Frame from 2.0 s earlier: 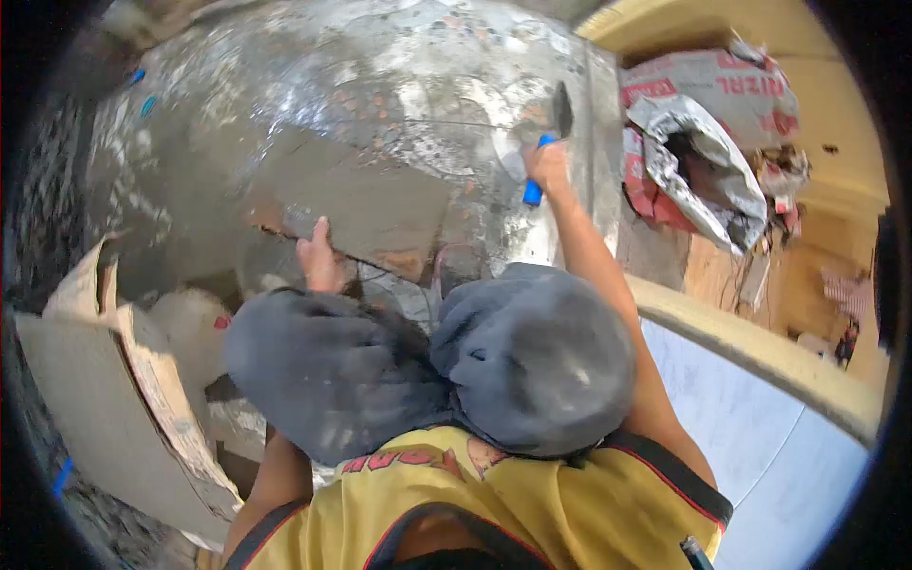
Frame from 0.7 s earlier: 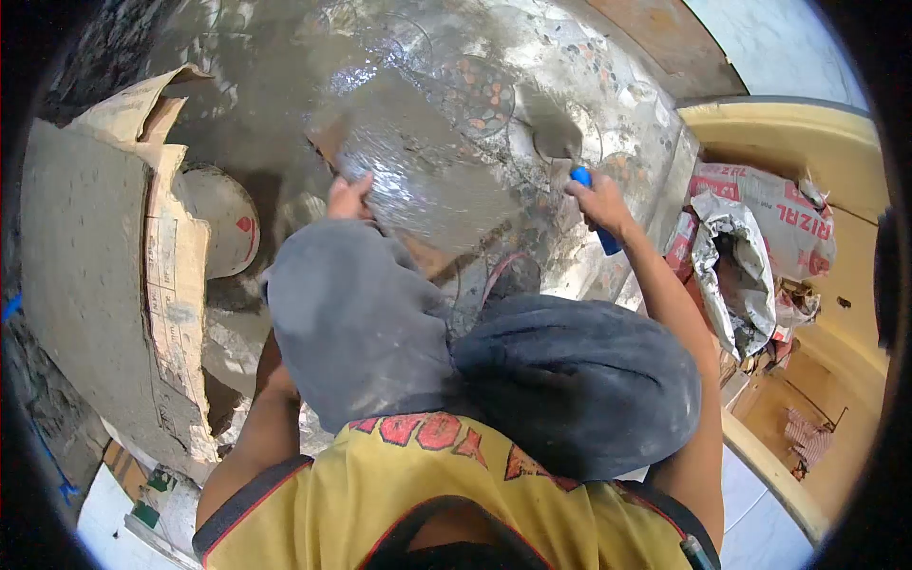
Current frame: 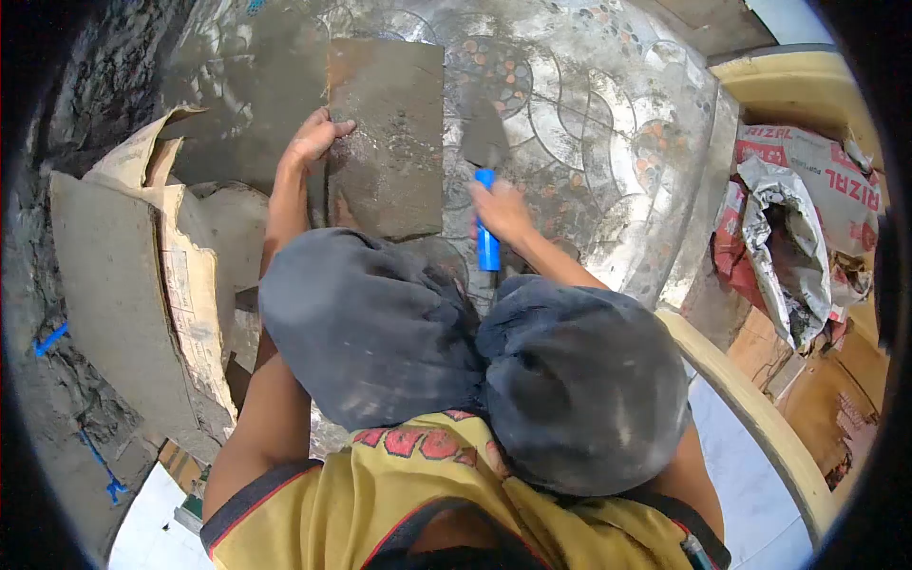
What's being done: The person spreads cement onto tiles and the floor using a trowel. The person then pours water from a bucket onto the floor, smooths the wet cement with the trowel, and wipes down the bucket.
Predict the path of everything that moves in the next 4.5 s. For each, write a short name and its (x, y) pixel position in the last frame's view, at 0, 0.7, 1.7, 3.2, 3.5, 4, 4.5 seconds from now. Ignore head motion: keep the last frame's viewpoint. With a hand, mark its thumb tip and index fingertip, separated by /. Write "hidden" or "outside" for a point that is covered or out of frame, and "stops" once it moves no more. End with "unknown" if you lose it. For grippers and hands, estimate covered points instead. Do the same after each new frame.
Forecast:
blue-handled trowel: (484, 171) (429, 178) (444, 165) hidden (852, 321) (827, 304) (829, 349)
rectangular cement-coated mortar board: (386, 137) (386, 142) (379, 155) (810, 242) (790, 233) (813, 263) (816, 243)
crumpled open white sack with dark contents: (785, 254) (785, 254) (785, 254) (785, 254) (785, 254) (811, 264) (840, 277)
left hand: (354, 122)/(353, 112) (353, 132)/(354, 120) (347, 161)/(344, 152) (826, 200)/(814, 204) (806, 187)/(795, 192) (825, 221)/(813, 226) (827, 193)/(814, 195)
right hand: (470, 185)/(476, 207) (422, 194)/(447, 191) (442, 182)/(465, 178) unknown

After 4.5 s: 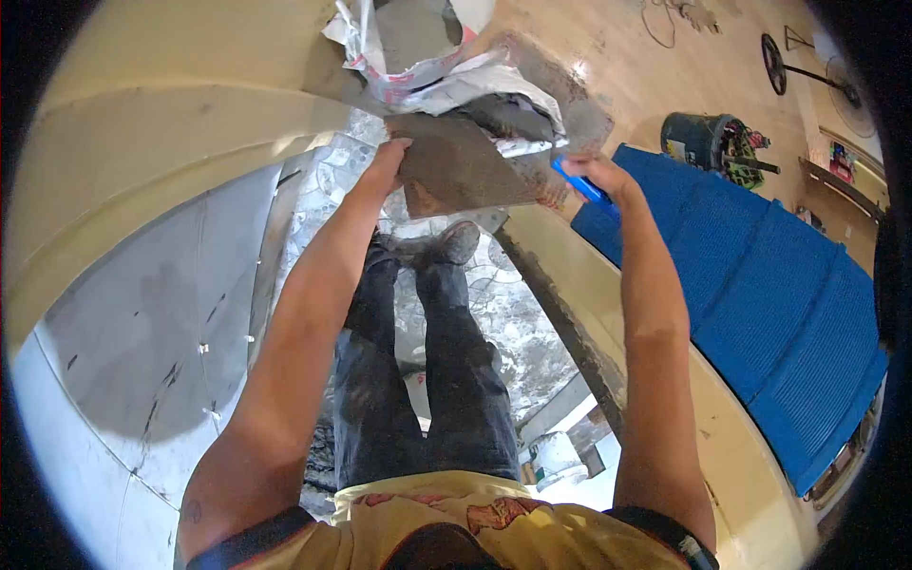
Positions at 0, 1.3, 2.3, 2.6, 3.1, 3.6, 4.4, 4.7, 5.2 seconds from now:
blue-handled trowel: (559, 160) (545, 141) (598, 245) (592, 265) (573, 282) (573, 300) (526, 515) (479, 543) outside
rectangular cement-coated mortar board: (456, 165) (471, 187) (477, 220) (490, 227) (473, 256) (481, 264) (475, 444) (473, 487) (487, 523)
white and red Rizal cement sack: (409, 40) (409, 40) (409, 40) (419, 4) outside outside (518, 48) stops
left hand: (411, 139)/(417, 142) (430, 157)/(438, 158) (435, 161)/(446, 161) (333, 13)/(361, 17) (457, 71)/(464, 59) (520, 31)/outside (393, 140)/(374, 144) (486, 258)/(471, 236) (550, 532)/(546, 514)
right hand: (562, 163)/(561, 171) (543, 134)/(559, 168) (552, 281)/(563, 272) (540, 297)/(558, 291) (532, 313)/(543, 314) (538, 327)/(547, 317) (511, 531)/(523, 522) (460, 549)/(472, 546) (471, 562)/(467, 564)

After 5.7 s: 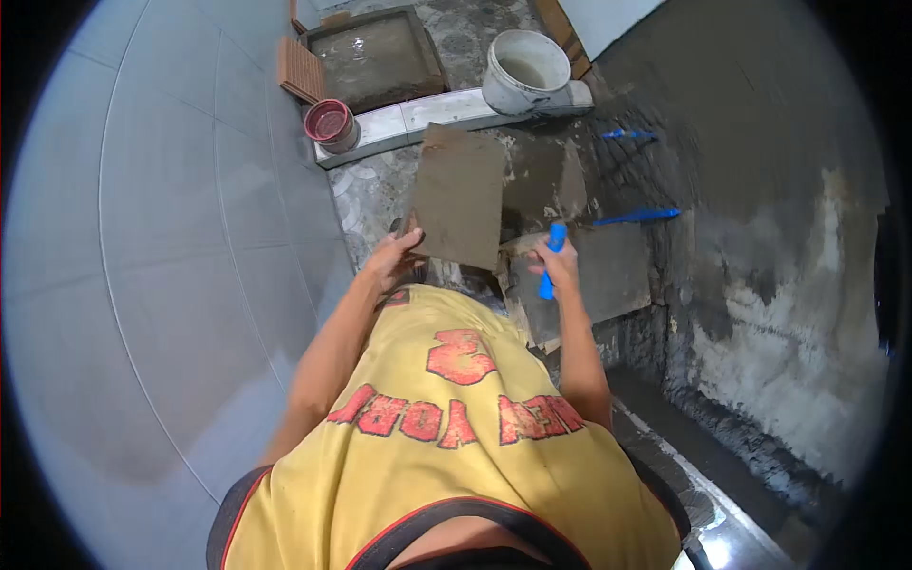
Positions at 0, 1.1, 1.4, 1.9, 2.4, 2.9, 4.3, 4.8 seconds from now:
blue-handled trowel: (560, 224) (576, 89) (567, 148) (549, 132) (552, 149) (568, 157) (543, 40) (501, 65)
rectangular cement-coated mortar board: (459, 195) (370, 59) (352, 64) (389, 56) stops
white plastic water bucket: (524, 73) (524, 73) (524, 73) (524, 73) (526, 57) (475, 19) (450, 4) (444, 9)
left hand: (419, 232)/(424, 231) (359, 71)/(363, 76) (336, 81)/(341, 84) (495, 70)/(484, 82) (509, 57)/(503, 58) (448, 21)/(448, 25) outside outside
right hand: (537, 243)/(543, 243) (563, 95)/(566, 97) (559, 153)/(564, 154) (533, 135)/(539, 139) (537, 150)/(542, 155) (556, 157)/(562, 164) (543, 40)/(549, 42) (503, 67)/(509, 69)

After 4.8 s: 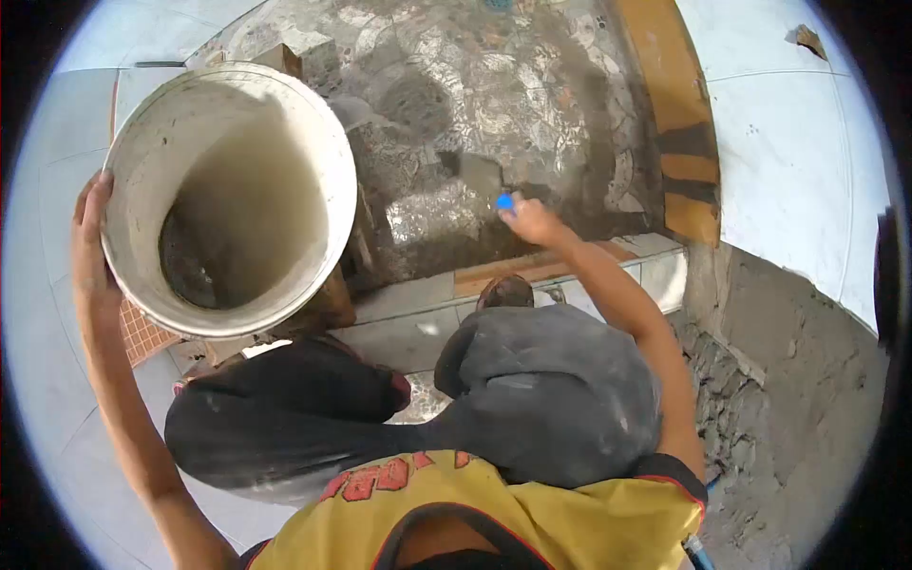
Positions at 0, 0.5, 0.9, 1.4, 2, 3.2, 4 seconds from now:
blue-handled trowel: (500, 197) (542, 93) (548, 93) (541, 113) (486, 225) (510, 226) (486, 218)
white plastic water bucket: (228, 199) (229, 187) (238, 179) (237, 180) (252, 249) (256, 262) (259, 217)
left hand: (100, 178)/(114, 173) (106, 197)/(121, 195) (118, 164)/(128, 168) (112, 161)/(124, 157) (143, 182)/(136, 171) (174, 167)/(159, 172) (163, 153)/(155, 137)
right hand: (504, 213)/(520, 203) (524, 109)/(535, 111) (535, 102)/(544, 111) (534, 127)/(549, 123) (496, 236)/(500, 221) (525, 221)/(515, 218) (489, 233)/(503, 218)

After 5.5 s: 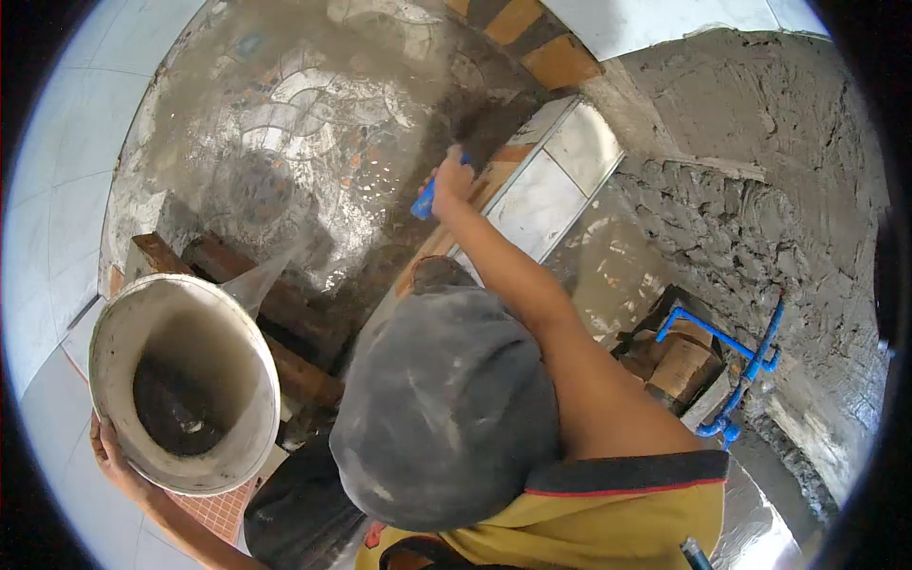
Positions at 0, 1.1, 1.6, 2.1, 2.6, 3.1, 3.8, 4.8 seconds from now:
blue-handled trowel: (463, 157) (487, 140) (459, 113) (444, 150) (474, 138) (467, 103) (385, 70) (443, 27)
right hand: (457, 146)/(443, 164) (485, 127)/(465, 139) (457, 100)/(438, 115) (424, 154)/(430, 165) (447, 136)/(451, 144) (441, 88)/(443, 103) (372, 89)/(383, 89) (433, 33)/(449, 33)

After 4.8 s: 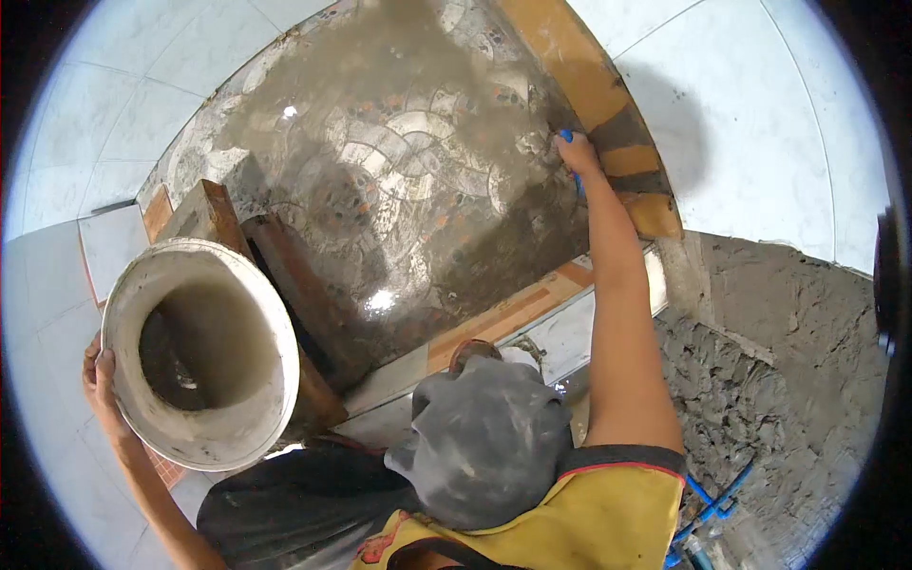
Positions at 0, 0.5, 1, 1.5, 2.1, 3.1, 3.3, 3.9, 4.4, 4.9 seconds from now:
blue-handled trowel: (564, 134) (546, 110) (190, 211) (447, 85) (413, 63) (433, 103) (430, 150) (494, 215) (416, 227) (358, 239)
white plastic water bucket: (200, 355) (183, 383) (181, 396) (193, 372) (196, 359) (190, 363) (195, 363) (198, 363) (201, 371) (212, 360)
left hand: (104, 353)/(106, 334) (110, 361)/(107, 342) (110, 378)/(108, 359) (112, 379)/(109, 360) (115, 378)/(106, 356) (107, 375)/(107, 358) (105, 373)/(106, 357) (103, 370)/(110, 352) (122, 359)/(114, 330) (136, 316)/(124, 295)
right hand: (555, 136)/(567, 140) (536, 118)/(553, 109) (206, 206)/(206, 194) (441, 102)/(450, 108) (417, 76)/(424, 65) (435, 138)/(446, 106) (442, 180)/(443, 148) (493, 253)/(511, 229) (403, 254)/(407, 254) (345, 255)/(346, 239)

